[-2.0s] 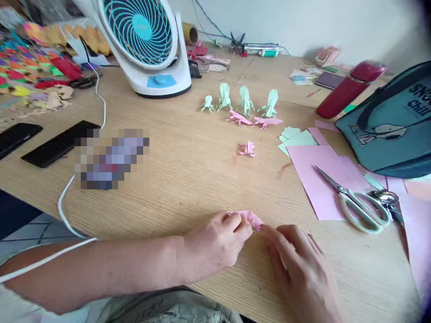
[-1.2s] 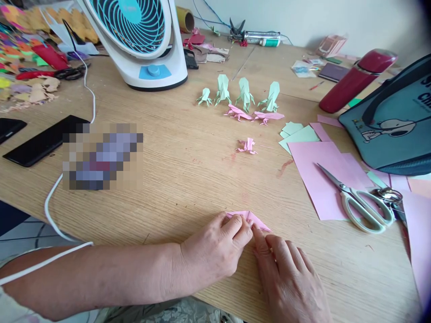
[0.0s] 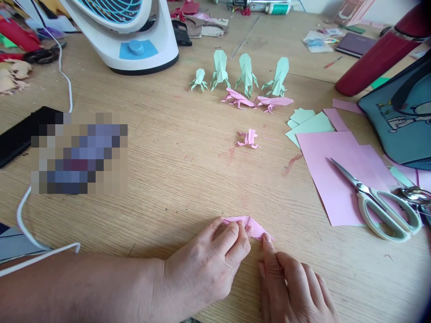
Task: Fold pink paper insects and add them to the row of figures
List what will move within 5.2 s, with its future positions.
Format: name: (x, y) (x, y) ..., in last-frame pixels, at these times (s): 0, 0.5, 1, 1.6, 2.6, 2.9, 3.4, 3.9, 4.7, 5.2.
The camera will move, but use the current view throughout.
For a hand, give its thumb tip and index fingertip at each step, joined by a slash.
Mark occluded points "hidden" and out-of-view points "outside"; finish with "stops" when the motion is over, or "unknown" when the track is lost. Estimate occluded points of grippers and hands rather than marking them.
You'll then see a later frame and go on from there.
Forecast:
partly folded pink origami paper: (251, 225) (251, 227) (250, 225) (246, 226) (242, 228) (243, 228) (240, 229) (243, 231) (284, 233) (272, 215)
left hand: (240, 255)/(254, 231) (238, 255)/(252, 230) (236, 253)/(256, 232) (224, 256)/(248, 239) (210, 255)/(239, 238) (220, 254)/(238, 236) (216, 249)/(230, 232) (233, 235)/(234, 228) (276, 247)/(274, 241) (287, 239)/(256, 220)
right hand: (266, 267)/(254, 239) (269, 267)/(269, 239) (262, 267)/(250, 240) (267, 265)/(245, 239) (261, 260)/(243, 237) (258, 261)/(241, 243) (262, 260)/(242, 247) (259, 256)/(240, 244) (288, 248)/(291, 230) (279, 229)/(273, 215)

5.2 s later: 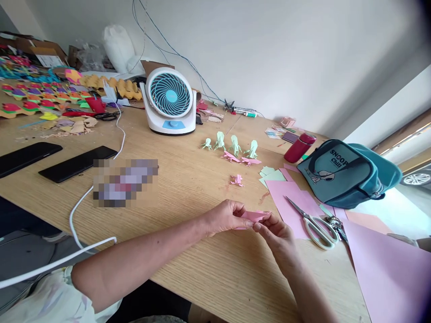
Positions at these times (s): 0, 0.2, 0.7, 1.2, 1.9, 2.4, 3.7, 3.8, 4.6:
partly folded pink origami paper: (253, 216) (253, 218) (253, 217) (250, 222) (249, 224) (248, 224) (247, 229) stops
left hand: (260, 224)/(245, 222) (257, 227)/(244, 225) (259, 225)/(247, 226) (259, 222)/(248, 222) (256, 219)/(249, 225) stops
right hand: (257, 222)/(254, 219) (255, 221)/(253, 225) (257, 221)/(253, 223) (253, 223)/(252, 228) (252, 224)/(251, 231) (252, 225)/(251, 233) (251, 225)/(249, 235) (250, 226)/(248, 235) (249, 230)/(250, 241)

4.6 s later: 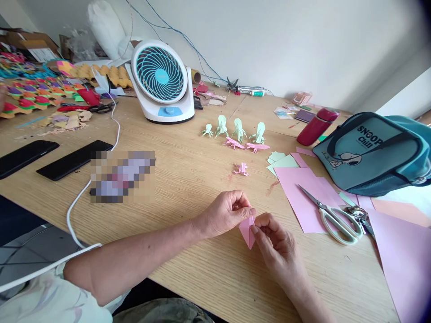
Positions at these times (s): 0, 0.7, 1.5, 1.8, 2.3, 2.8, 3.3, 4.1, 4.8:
partly folded pink origami paper: (248, 228) (252, 221) (252, 218) (253, 222) (264, 221) (268, 239) (263, 237) (260, 234) (256, 232)
left hand: (263, 213)/(248, 213) (261, 218)/(250, 221) (260, 213)/(250, 217) (260, 212)/(250, 221) (249, 199)/(252, 198) (260, 230)/(262, 237) (258, 228)/(252, 231) (247, 243)/(258, 234) (246, 238)/(255, 232)
right hand: (254, 227)/(254, 239) (257, 222)/(256, 233) (257, 217)/(257, 228) (257, 219)/(256, 229) (269, 216)/(266, 226) (266, 225)/(270, 244) (259, 236)/(257, 235) (268, 259)/(250, 241) (264, 262)/(249, 247)

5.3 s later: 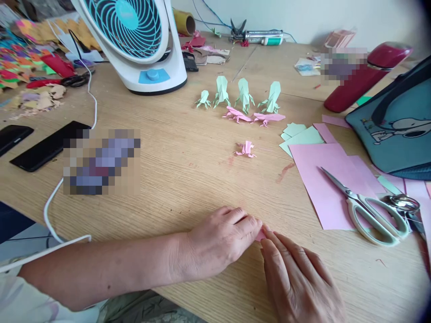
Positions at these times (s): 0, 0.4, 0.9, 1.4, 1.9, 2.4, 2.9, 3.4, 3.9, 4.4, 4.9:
partly folded pink origami paper: (261, 234) (254, 233) (257, 232) (258, 231) (258, 228) (254, 227) (252, 225) (258, 225) (255, 226) stops
left hand: (249, 241)/(262, 227) (251, 232)/(255, 232) (255, 232)/(252, 229) (254, 229)/(255, 228) (250, 232)/(254, 229) (239, 240)/(250, 231) unknown
right hand: (273, 266)/(260, 240) (259, 245)/(256, 237) (259, 242)/(254, 236) (260, 243)/(255, 239) (264, 242)/(254, 236) (265, 249)/(253, 235) (266, 244)/(255, 238) (265, 240)/(257, 238) (266, 237)/(261, 240) (263, 236)/(258, 237) (261, 233)/(263, 240)

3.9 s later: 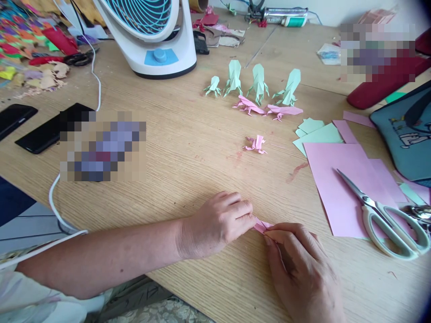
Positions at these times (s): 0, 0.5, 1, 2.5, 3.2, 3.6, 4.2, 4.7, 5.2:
left hand: (253, 224)/(247, 226) (251, 222)/(246, 224) (250, 216)/(244, 222) (251, 218)/(249, 221) (248, 216)/(246, 221) (247, 215)/(245, 221) (249, 216)/(246, 219) (250, 224)/(257, 227) (252, 251)/(272, 239)
right hand: (272, 239)/(266, 241) (269, 237)/(264, 239) (268, 234)/(268, 242) (270, 233)/(265, 231) (274, 241)/(257, 228) (276, 244)/(258, 225) (273, 238)/(259, 228) (270, 236)/(260, 228) (280, 246)/(275, 243)

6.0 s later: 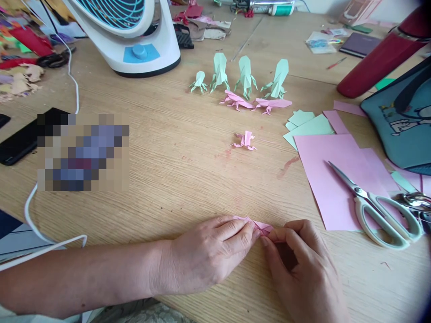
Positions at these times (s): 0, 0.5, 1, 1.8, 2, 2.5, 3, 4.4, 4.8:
partly folded pink origami paper: (259, 226) (258, 227) (261, 230) (263, 233) (263, 233) (266, 234) (263, 230) (265, 236) (259, 239)
left hand: (245, 252)/(263, 236) (245, 252)/(260, 233) (247, 254)/(261, 233) (247, 256)/(266, 237) (244, 255)/(262, 240) (247, 265)/(265, 238) (242, 260)/(263, 239) (241, 265)/(261, 242) (240, 247)/(249, 235)
right hand: (267, 240)/(267, 240) (269, 240)/(273, 248) (284, 273)/(264, 248) (283, 271)/(268, 248) (281, 270)/(266, 250) (273, 269)/(266, 249) (268, 262)/(260, 241) (282, 248)/(272, 231) (259, 239)/(260, 236)

